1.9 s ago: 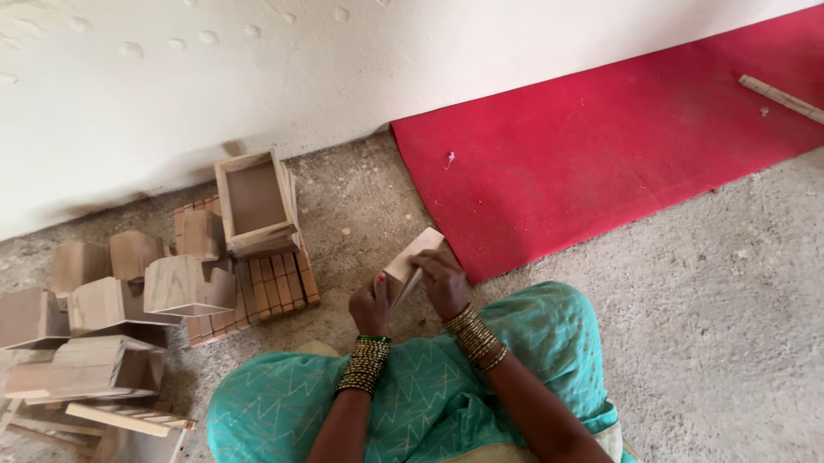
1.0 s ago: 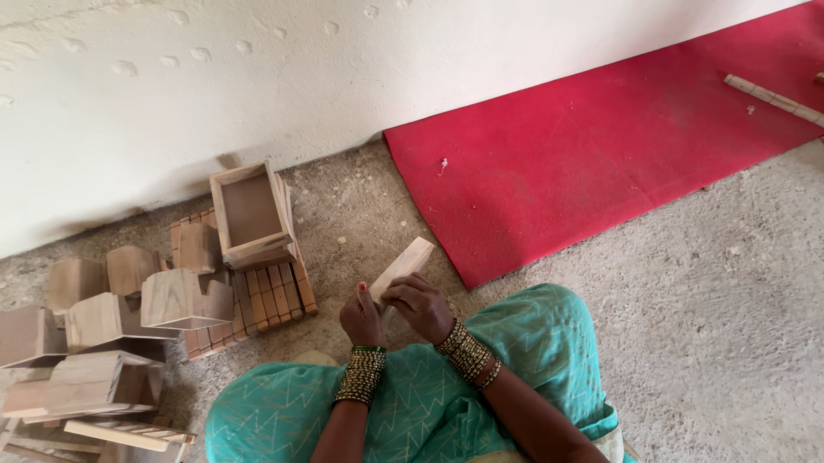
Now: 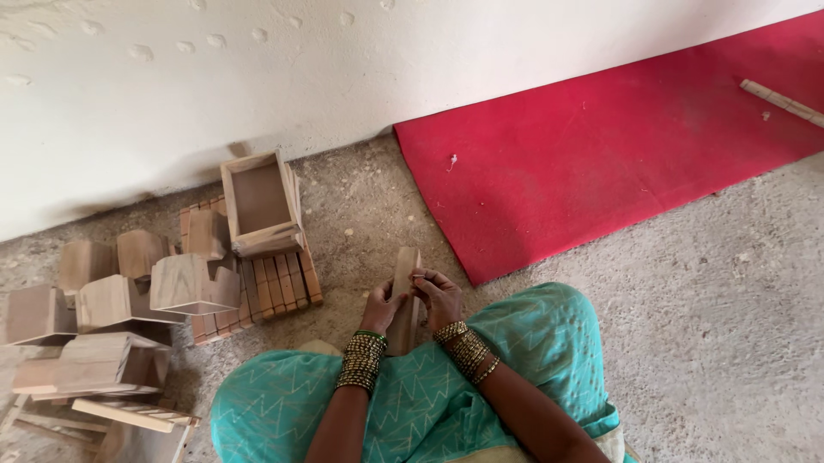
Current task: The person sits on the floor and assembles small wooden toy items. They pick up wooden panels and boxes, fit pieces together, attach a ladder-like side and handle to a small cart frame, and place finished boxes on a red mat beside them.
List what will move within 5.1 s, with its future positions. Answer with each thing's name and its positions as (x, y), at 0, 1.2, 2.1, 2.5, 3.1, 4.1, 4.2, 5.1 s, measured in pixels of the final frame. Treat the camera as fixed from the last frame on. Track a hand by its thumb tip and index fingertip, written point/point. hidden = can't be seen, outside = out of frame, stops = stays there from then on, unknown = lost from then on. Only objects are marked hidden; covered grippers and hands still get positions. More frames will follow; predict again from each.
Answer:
shallow rectangular wooden box: (404, 293) (413, 271) (412, 280) (412, 279) (420, 277) (413, 274) stops
left hand: (407, 287)/(403, 272) (387, 275)/(399, 276) (381, 281)/(394, 282) (414, 294)/(395, 269) (414, 292)/(392, 270) (396, 287)/(372, 271) (391, 286)/(368, 270) (398, 287)/(369, 278)
right hand: (420, 280)/(417, 273) (416, 283)/(411, 269) (415, 280)/(411, 273) (427, 272)/(427, 256) (450, 253)/(444, 247) (395, 304)/(391, 275) (400, 297)/(401, 270) (420, 288)/(404, 271)

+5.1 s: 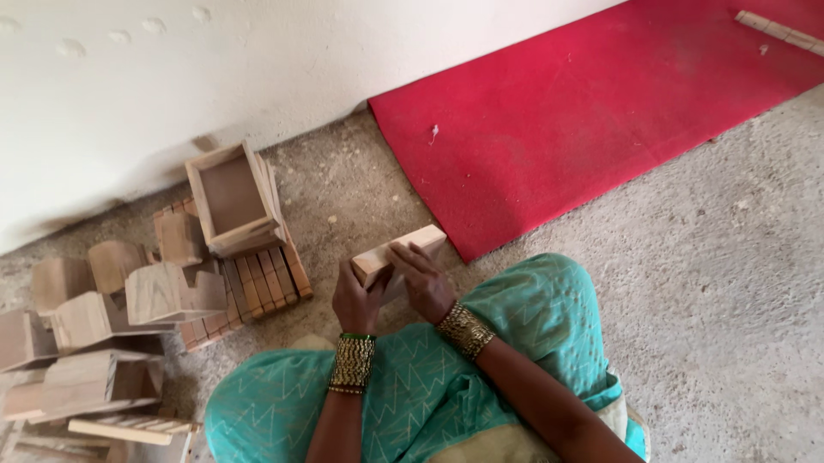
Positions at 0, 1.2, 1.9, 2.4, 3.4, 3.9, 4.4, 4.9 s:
left hand: (389, 270)/(359, 264) (357, 265)/(365, 269) (361, 261)/(368, 272) (354, 260)/(365, 280) (357, 259)/(362, 263) (356, 259)/(361, 265) (352, 261)/(356, 261) (410, 293)/(405, 269)
right hand: (412, 269)/(394, 253) (390, 284)/(379, 274) (407, 260)/(403, 255) (395, 271)/(390, 266) (394, 279)/(393, 276) (399, 290)/(401, 288) (402, 292)/(402, 289) (449, 232)/(449, 225)

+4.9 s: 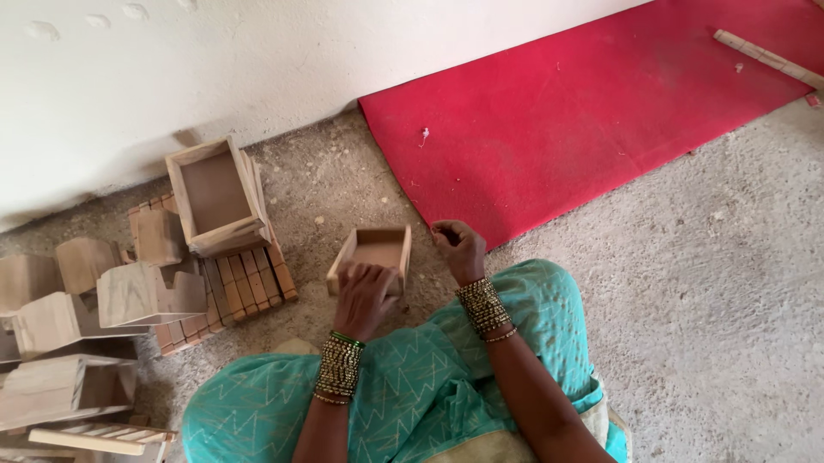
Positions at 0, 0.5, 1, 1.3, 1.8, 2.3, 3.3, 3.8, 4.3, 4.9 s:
shallow rectangular wooden box: (372, 258) (376, 252) (390, 264) (369, 260) (397, 260) (400, 261) (394, 255) (416, 267) (395, 259) (401, 272)
small piece of sandpaper: (436, 231) hidden hidden hidden (413, 252) (425, 242) hidden hidden hidden hidden
left hand: (396, 297)/(392, 272) (355, 272)/(365, 253) (392, 277)/(364, 239) (356, 262)/(330, 244) (360, 267)/(344, 253) (368, 281)/(350, 260) (357, 270)/(338, 254) (381, 275)/(364, 256) (362, 270)/(343, 253) (392, 279)/(368, 255)
right hand: (438, 236)/(437, 229) (379, 285)/(373, 279) (368, 291)/(364, 285) (380, 300)/(374, 296) (413, 254)/(413, 247) (429, 245)/(429, 242) (394, 263)/(393, 260) (403, 272)/(393, 263) (382, 278)/(379, 269) (408, 245)/(408, 238)

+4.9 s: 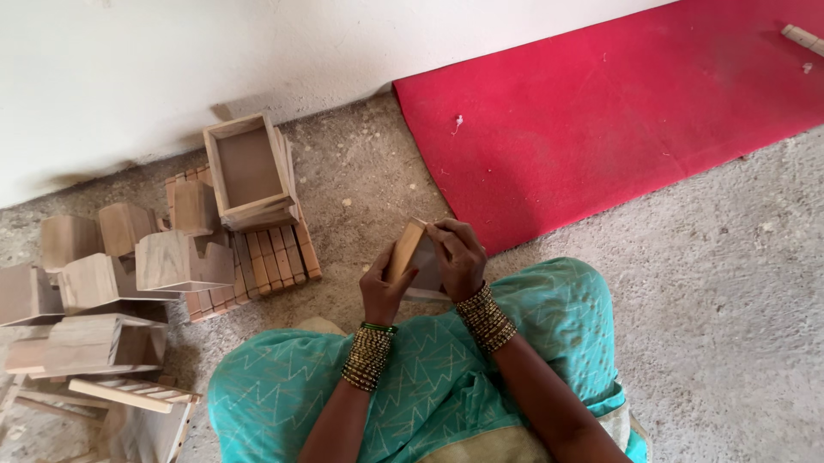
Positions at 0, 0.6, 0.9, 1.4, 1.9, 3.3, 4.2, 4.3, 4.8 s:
shallow rectangular wooden box: (424, 260) (420, 256) (396, 238) (386, 233) (391, 238) (543, 166) stops
shallow rectangular wooden box: (247, 166) (247, 166) (247, 166) (247, 166) (247, 166) (254, 182) (403, 249) stops
small piece of sandpaper: hidden hidden (470, 219) (455, 231) hidden hidden (414, 246) (414, 248) (415, 253)
left hand: (415, 267)/(392, 241) (407, 264)/(388, 241) (354, 250)/(337, 235) (343, 248)/(327, 237) (352, 249)/(334, 235) (288, 220)/(277, 211) (347, 245)/(363, 242) (350, 244)/(367, 243) (357, 242)/(371, 241)
right hand: (434, 233)/(434, 227) (434, 234)/(436, 228) (472, 219)/(471, 211) (453, 229)/(452, 224) (450, 230)/(444, 233) (552, 211)/(565, 215) (420, 245)/(412, 234) (417, 249)/(412, 239) (415, 254)/(414, 246)

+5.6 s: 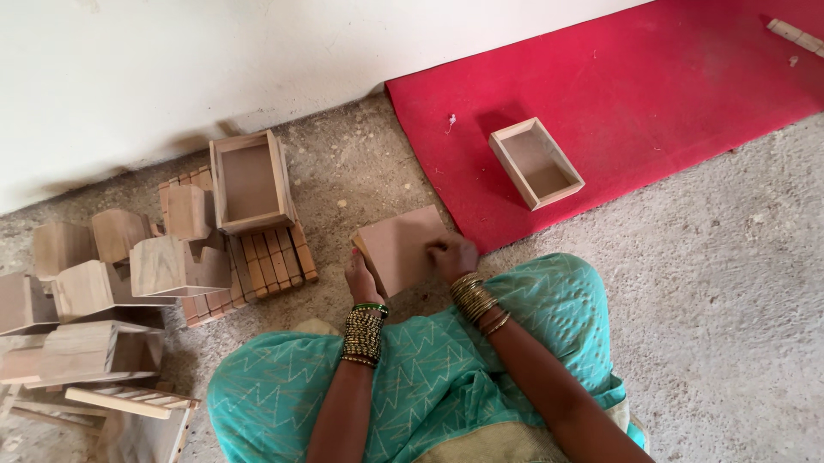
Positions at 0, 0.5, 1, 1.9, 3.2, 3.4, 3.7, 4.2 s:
shallow rectangular wooden box: (402, 251) (408, 250) (413, 251) (407, 252) (420, 257) (401, 268) (404, 275) (417, 240)
small piece of sandpaper: (433, 248) (410, 267) (399, 259) (421, 260) hidden hidden hidden hidden
left hand: (352, 243)/(367, 239) (358, 245)/(377, 244) (364, 248)/(383, 251) (354, 248)/(373, 244) (422, 267)/(394, 228) (407, 276)/(396, 240) (414, 267)/(414, 243) (408, 259)/(390, 251)
right hand: (431, 246)/(429, 241) (412, 265)/(409, 259) (405, 263)/(405, 256) (419, 260)/(417, 255) (454, 230)/(453, 230) (443, 237)/(443, 234) (448, 237)/(446, 234) (410, 248)/(406, 244)

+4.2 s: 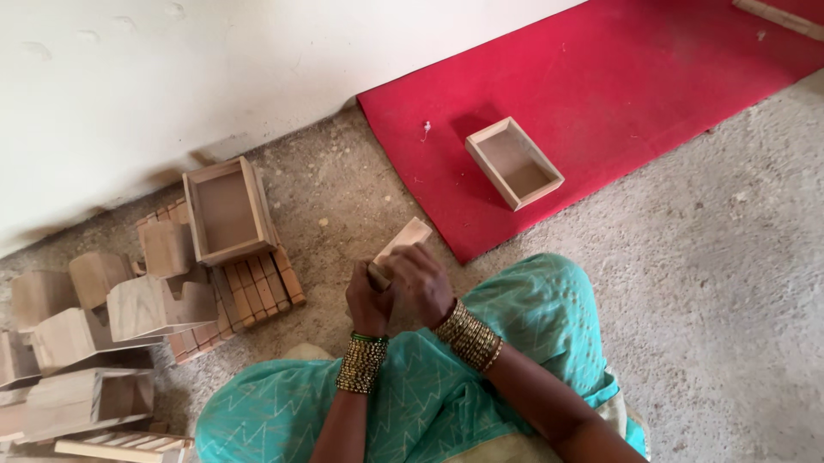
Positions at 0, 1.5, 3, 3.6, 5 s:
shallow rectangular wooden box: (400, 253) (406, 258) (394, 260) (376, 290) (396, 257)
left hand: (396, 272)/(377, 265) (394, 278)/(374, 265) (401, 277)/(380, 259) (337, 260)/(347, 261) (372, 267)/(342, 235)
right hand: (395, 262)/(390, 258) (389, 267)/(388, 262) (401, 254)/(400, 251) (393, 279)/(385, 279) (419, 250)/(416, 243)

